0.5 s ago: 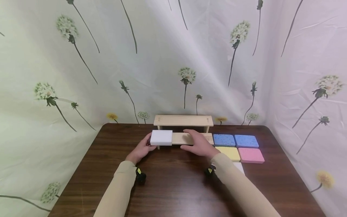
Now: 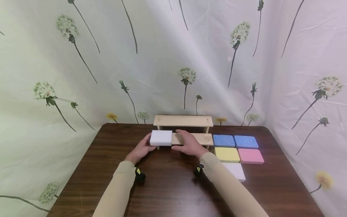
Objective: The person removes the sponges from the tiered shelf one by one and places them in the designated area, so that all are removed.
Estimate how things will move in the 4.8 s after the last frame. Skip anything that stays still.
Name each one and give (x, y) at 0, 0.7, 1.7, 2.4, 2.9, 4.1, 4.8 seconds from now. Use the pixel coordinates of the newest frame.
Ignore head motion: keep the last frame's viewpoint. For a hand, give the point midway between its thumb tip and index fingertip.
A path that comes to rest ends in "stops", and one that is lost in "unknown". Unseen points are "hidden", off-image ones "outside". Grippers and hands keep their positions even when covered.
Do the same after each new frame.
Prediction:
white sponge: (161, 138) (161, 138) (162, 138) (164, 138) (167, 139) (183, 146) (192, 150)
right hand: (167, 138) (163, 137) (163, 137) (166, 137) (168, 138) (184, 145) (193, 148)

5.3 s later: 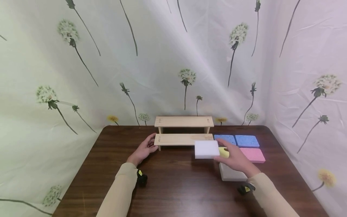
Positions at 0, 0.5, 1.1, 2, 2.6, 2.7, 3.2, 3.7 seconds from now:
white sponge: (207, 149) (222, 150) (233, 153) (250, 160) (258, 165) (260, 166) (260, 170) (259, 171)
right hand: (207, 147) (222, 150) (233, 153) (250, 161) (259, 165) (260, 166) (260, 169) (259, 170)

